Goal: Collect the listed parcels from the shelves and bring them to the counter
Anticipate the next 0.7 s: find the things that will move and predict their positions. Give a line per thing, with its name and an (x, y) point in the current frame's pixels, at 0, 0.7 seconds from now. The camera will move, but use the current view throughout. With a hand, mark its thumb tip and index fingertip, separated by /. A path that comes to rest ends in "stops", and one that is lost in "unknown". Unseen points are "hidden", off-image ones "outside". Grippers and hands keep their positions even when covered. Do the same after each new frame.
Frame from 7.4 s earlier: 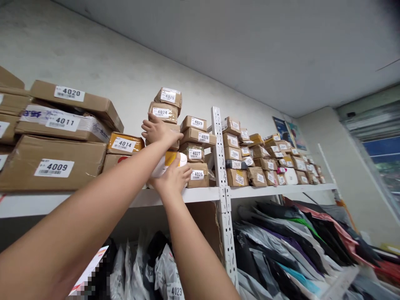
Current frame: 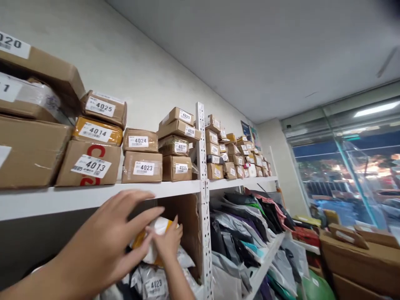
white foam parcel with yellow tape (4022): (153, 238) (174, 236)
left hand: (148, 233)/(163, 214) (191, 173)/(191, 171)
right hand: (150, 227)/(177, 216) (180, 225)/(189, 221)

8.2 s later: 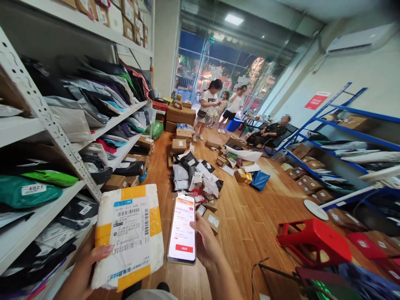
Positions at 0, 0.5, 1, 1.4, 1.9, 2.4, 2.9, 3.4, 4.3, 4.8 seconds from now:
white foam parcel with yellow tape (4022): hidden (136, 236) (129, 237) (131, 237) (131, 237) (127, 234) (130, 232) (133, 225) hidden hidden
smartphone: (182, 227) (178, 241) (170, 244) (169, 251) (166, 258) (164, 254) (164, 250) (166, 240) (211, 217) outside
right hand: (189, 223)/(187, 212) (176, 261)/(188, 217) (167, 271)/(182, 216) (161, 279)/(183, 221) (159, 281)/(181, 226) (154, 288)/(182, 223) (158, 278)/(179, 220) (157, 261)/(184, 213) (207, 235)/(220, 206) outside

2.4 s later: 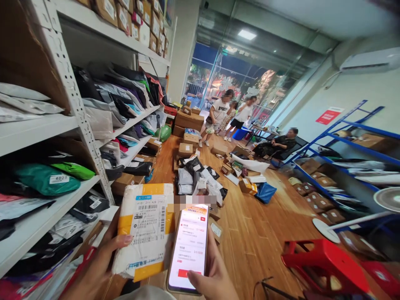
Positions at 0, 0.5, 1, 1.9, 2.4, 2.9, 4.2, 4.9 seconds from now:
white foam parcel with yellow tape (4022): (143, 229) (146, 227) (149, 221) hidden hidden hidden hidden hidden
smartphone: (189, 247) (189, 244) (190, 235) (230, 219) outside hidden hidden hidden
left hand: (133, 231)/(138, 209) (134, 228)/(136, 204) (130, 221)/(137, 198) unknown
right hand: (190, 272)/(201, 222) (191, 265)/(198, 219) (191, 250)/(202, 214) (230, 234)/(237, 210) outside unknown

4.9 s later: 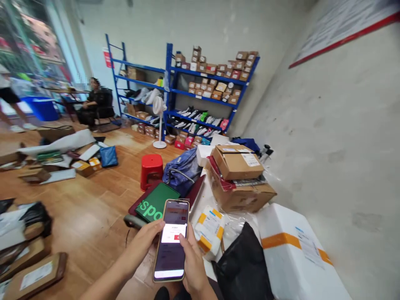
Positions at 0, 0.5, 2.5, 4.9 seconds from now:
right hand: (182, 234)/(181, 216) outside unknown

